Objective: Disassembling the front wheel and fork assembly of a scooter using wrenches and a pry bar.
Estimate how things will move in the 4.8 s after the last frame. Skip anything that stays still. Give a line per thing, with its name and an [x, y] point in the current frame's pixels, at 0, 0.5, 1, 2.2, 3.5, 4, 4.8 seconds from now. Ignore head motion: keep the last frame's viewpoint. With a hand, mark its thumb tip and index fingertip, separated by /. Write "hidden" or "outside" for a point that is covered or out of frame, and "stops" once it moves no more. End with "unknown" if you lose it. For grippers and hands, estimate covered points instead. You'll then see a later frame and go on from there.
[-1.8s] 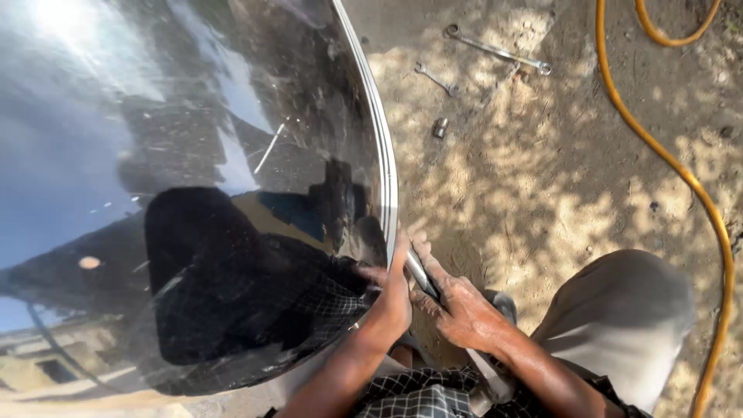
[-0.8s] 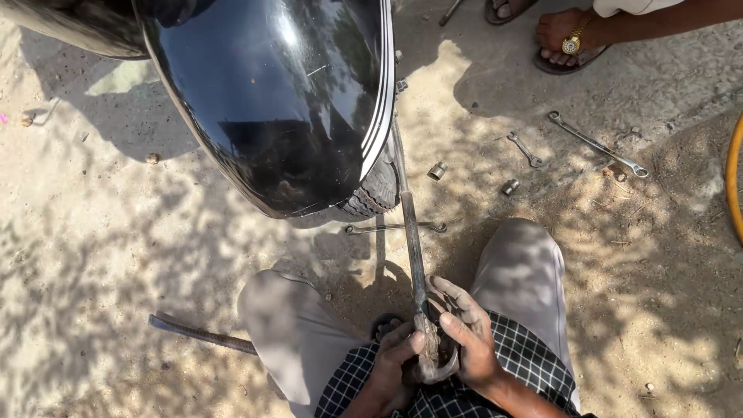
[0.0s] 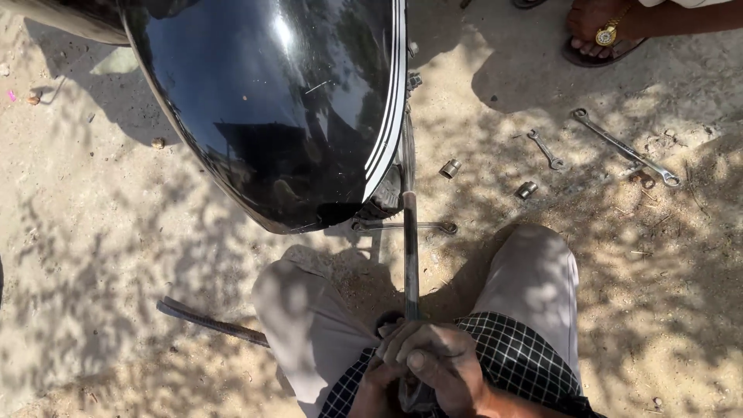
silver T-handle socket wrench: [409, 153] [400, 159] [404, 145] hidden [428, 127] [418, 152] [469, 150]
claw hammer with metal pipe handle: [411, 290] [407, 289] [409, 267] [412, 279] [404, 233] [428, 265] [451, 278]
left hand: [405, 367]/[410, 342] [398, 359]/[417, 344] [384, 323]/[396, 304] [357, 338]/[385, 337] [324, 285]/[356, 263] [435, 336]/[438, 310] [451, 348]/[449, 326]
right hand: [423, 354]/[406, 358] [407, 397]/[398, 371] [400, 337]/[401, 315] [397, 371]/[429, 372] [398, 288]/[410, 297] [418, 135]/[436, 123] [476, 106]/[470, 112]

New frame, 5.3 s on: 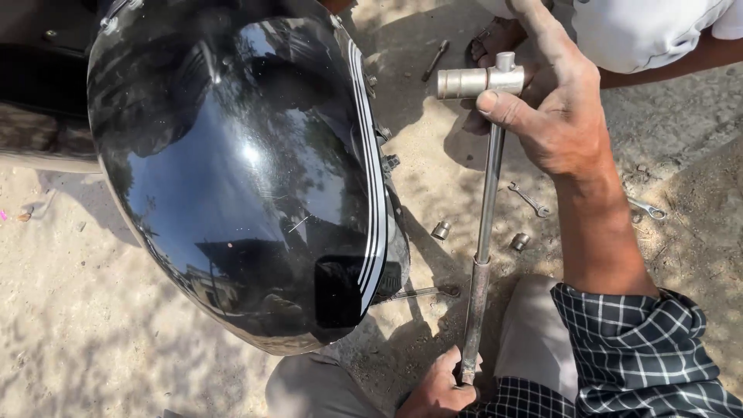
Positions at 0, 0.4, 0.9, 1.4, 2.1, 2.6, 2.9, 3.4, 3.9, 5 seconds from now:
silver T-handle socket wrench: [492, 174] [438, 198] [414, 227] [408, 225] [392, 206] [393, 210] [391, 213] [386, 221] [410, 232] [392, 238]
claw hammer with metal pipe handle: [474, 325] [449, 309] [450, 311] [448, 307] [431, 290] [430, 291] [427, 301] [421, 308] [431, 315] [411, 300]
left hand: [470, 386]/[474, 366] [466, 345]/[459, 351] [467, 316]/[473, 323] [460, 308]/[463, 308] [453, 335]/[456, 332] [449, 344]/[454, 344] [442, 356]/[443, 353] [444, 342]/[445, 340] [443, 317]/[446, 333] [426, 311]/[426, 309]
right hand: [472, 98]/[492, 15] [421, 137]/[423, 130] [383, 175]/[382, 169] [372, 174]/[374, 158] [437, 280]/[428, 299] [431, 307]/[433, 320] [426, 297]/[428, 323] [408, 279]/[418, 288] [385, 174]/[387, 174] [352, 169]/[361, 135]

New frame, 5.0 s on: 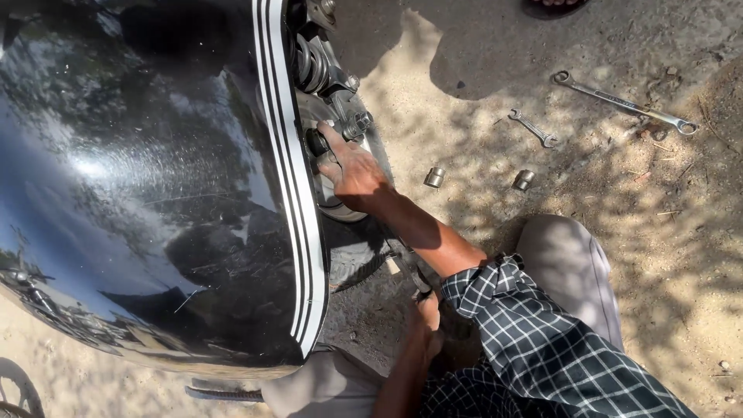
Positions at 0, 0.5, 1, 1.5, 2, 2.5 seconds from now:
silver T-handle socket wrench: [387, 232] [365, 197] [355, 193] [364, 204] [387, 231] [443, 201]
claw hammer with metal pipe handle: [420, 284] [415, 293] [401, 289] [408, 301] [416, 281] [447, 282]
left hand: [437, 297]/[438, 291] [437, 333]/[438, 319] [421, 333]/[424, 328] [435, 332]/[427, 326] [429, 290]/[429, 290] [459, 304]/[461, 310]
right hand: [321, 170]/[324, 123] [418, 294]/[408, 303] [395, 298]/[393, 316] [395, 282]/[398, 281] [323, 164]/[341, 156] [427, 160]/[419, 159]

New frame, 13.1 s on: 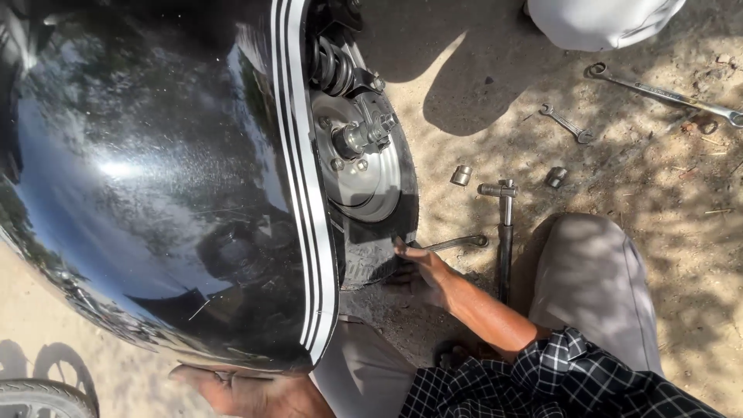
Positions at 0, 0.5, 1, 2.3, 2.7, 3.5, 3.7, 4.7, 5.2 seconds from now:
silver T-handle socket wrench: [507, 211] [507, 211] [507, 211] [507, 211] [472, 213] [473, 207] [467, 192] [480, 195] [471, 232]
claw hammer with metal pipe handle: [504, 284] [504, 284] [504, 284] [504, 284] [477, 287] [478, 281] [470, 267] [481, 266] [473, 300]
right hand: [391, 253]/[391, 260] [410, 246]/[413, 250] [473, 243]/[476, 246] [445, 378]/[441, 333] [477, 300]/[476, 283] [469, 270]/[476, 258] [475, 231]/[475, 221] [490, 159]/[481, 158] [457, 208]/[463, 200]

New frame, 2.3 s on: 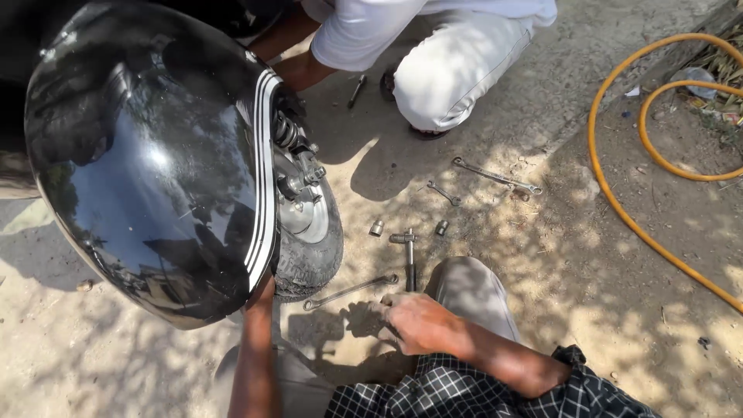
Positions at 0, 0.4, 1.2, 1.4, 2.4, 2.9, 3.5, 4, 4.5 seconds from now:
silver T-handle socket wrench: [410, 254] [408, 236] [409, 236] [406, 226] [416, 234] [404, 239] [436, 252] [398, 215] [364, 233]
claw hammer with metal pipe handle: [411, 282] [409, 299] [411, 302] [405, 291] [414, 293] [404, 295] [433, 286] [414, 306] [405, 311]
left hand: [259, 245]/[256, 232] [252, 246]/[247, 237] [240, 290]/[229, 281] [246, 297]/[234, 287] [300, 247]/[286, 233] [296, 263]/[277, 248] [444, 296]/[423, 284] [425, 293]/[411, 290] [368, 279]/[384, 274]
right hand: [377, 344]/[377, 312] [409, 309]/[409, 299] [404, 289]/[411, 283] [411, 258]/[411, 251] [424, 206]/[418, 205] [396, 217]/[401, 216] [419, 227]/[428, 231] [360, 146]/[366, 148] [327, 179]/[331, 182]

